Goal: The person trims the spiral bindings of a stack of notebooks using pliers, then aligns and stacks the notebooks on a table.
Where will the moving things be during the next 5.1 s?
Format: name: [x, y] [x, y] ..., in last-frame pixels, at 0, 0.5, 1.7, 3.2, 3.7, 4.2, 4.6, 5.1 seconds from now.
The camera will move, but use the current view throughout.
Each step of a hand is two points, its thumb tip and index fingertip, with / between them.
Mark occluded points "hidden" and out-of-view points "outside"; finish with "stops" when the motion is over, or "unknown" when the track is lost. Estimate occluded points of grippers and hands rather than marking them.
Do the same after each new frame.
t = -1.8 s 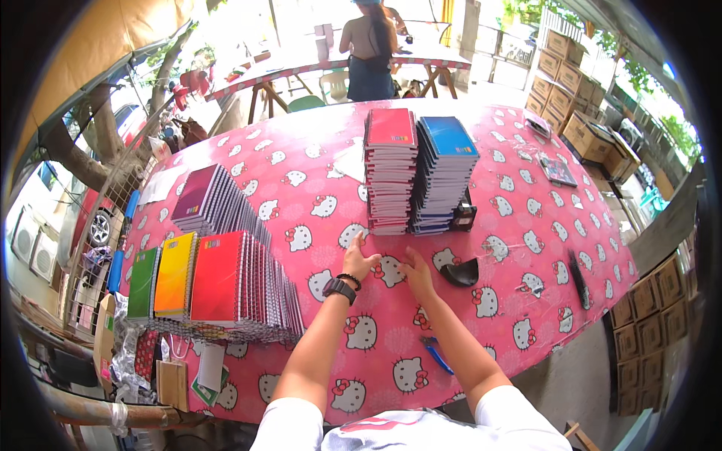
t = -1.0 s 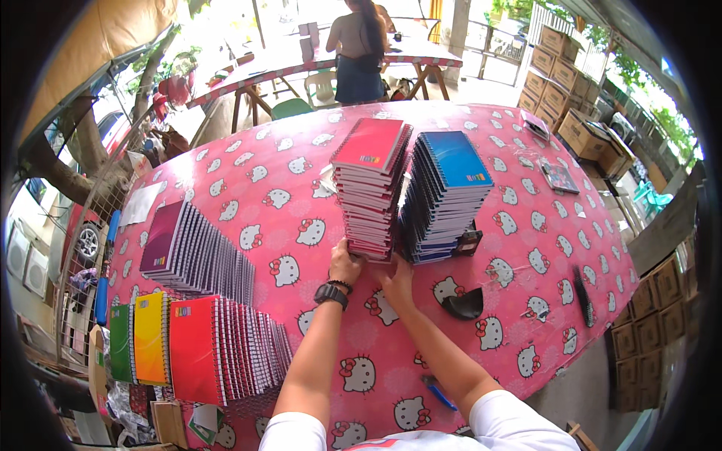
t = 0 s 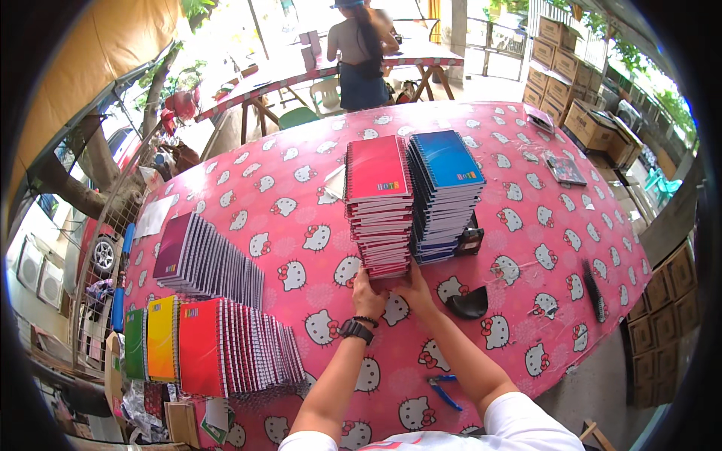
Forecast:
stack of red spiral notebooks: [233, 348] [233, 348] [247, 344] [297, 311] [290, 322] [272, 354] stops
blue-handled pliers: [442, 389] [442, 389] [442, 389] [442, 389] [442, 389] [383, 398] [294, 385] [289, 385]
left hand: [386, 290]/[366, 263] [385, 306]/[369, 278] [330, 396]/[299, 373] [332, 363]/[306, 356] [330, 366]/[310, 359] [310, 383]/[273, 364] [250, 380]/[237, 364] [238, 377]/[245, 366]
right hand: [395, 288]/[408, 253] [435, 309]/[436, 305] [318, 324]/[301, 319] [372, 337]/[365, 307] [446, 388]/[458, 351] [388, 403]/[384, 385] [313, 386]/[308, 358] [308, 383]/[302, 357]

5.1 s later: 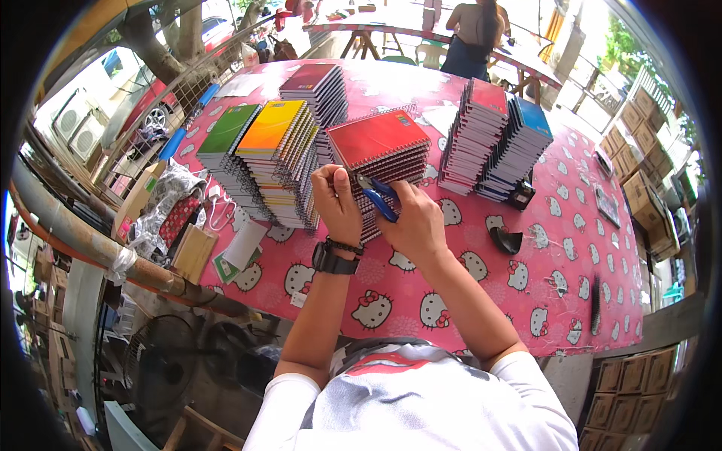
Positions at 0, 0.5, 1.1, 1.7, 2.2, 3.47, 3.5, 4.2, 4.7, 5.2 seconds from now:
blue-handled pliers: [378, 195] [378, 197] [380, 202] [383, 209] [385, 216] [380, 217] [379, 218] [378, 221] stops
left hand: [340, 169]/[340, 172] [331, 163]/[336, 185] [325, 163]/[334, 183] [324, 162]/[333, 184] [323, 162]/[332, 185] [334, 197]/[344, 201] [334, 196]/[343, 201] [328, 196]/[344, 203] [324, 193]/[344, 202] [324, 192]/[339, 207]
right hand: [383, 212]/[393, 185] [386, 214]/[395, 187] [387, 225]/[394, 195] [389, 229]/[396, 199] [391, 231]/[397, 205] [388, 237]/[397, 205] [388, 237]/[397, 205] [387, 234]/[392, 209] [395, 237]/[399, 213] [394, 238]/[400, 215]

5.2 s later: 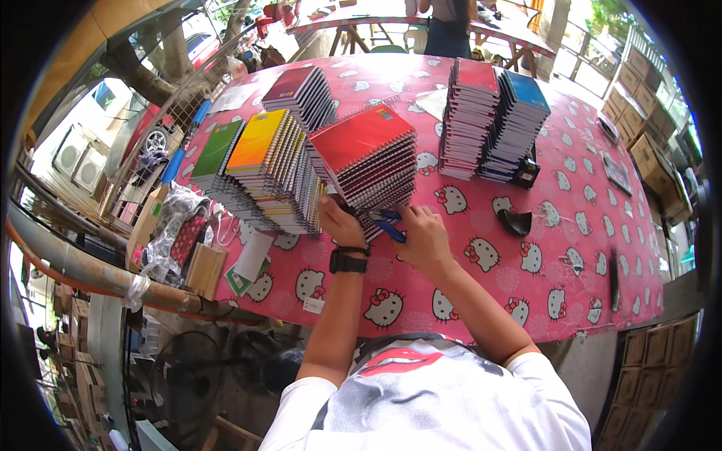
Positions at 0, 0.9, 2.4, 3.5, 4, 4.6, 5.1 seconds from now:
blue-handled pliers: [384, 221] [386, 226] [385, 233] [383, 236] [423, 251] [439, 257] [443, 255]
bunch of black wire clippings: [343, 205] [342, 206] [338, 207] [338, 207] [322, 246] [251, 355] hidden
left hand: [319, 198]/[337, 210] [317, 194]/[338, 209] [318, 198]/[332, 211] [315, 195]/[332, 210] [305, 230]/[322, 238] [237, 353]/[238, 345] [249, 405]/[252, 403]
right hand: [396, 235]/[399, 211] [396, 241]/[397, 219] [396, 247]/[399, 222] [393, 248]/[396, 224] [426, 263]/[430, 240] [433, 264]/[438, 243] [436, 264]/[441, 243]

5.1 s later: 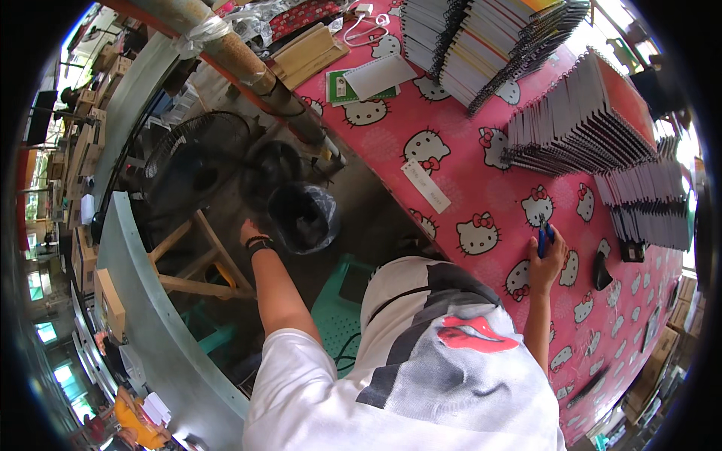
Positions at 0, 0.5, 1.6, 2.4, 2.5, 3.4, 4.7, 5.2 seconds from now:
blue-handled pliers: [545, 237] [538, 235] [534, 182] [531, 181] [530, 183] [523, 181] [515, 179] [514, 189]
bunch of black wire clippings: hidden hidden hidden hidden hidden [498, 141] [491, 142] [485, 149]
left hand: [243, 220]/[247, 218] [296, 182]/[289, 174] [526, 151]/[525, 140] [523, 156]/[525, 142] [521, 155]/[523, 142] [511, 149]/[507, 139] [501, 155]/[500, 141] [497, 163]/[495, 150]
right hand: [534, 238]/[552, 226] [529, 237]/[544, 225] [532, 196]/[545, 185] [526, 199]/[543, 186] [526, 201]/[540, 189] [525, 194]/[540, 183] [511, 196]/[527, 185] [510, 205]/[531, 185]

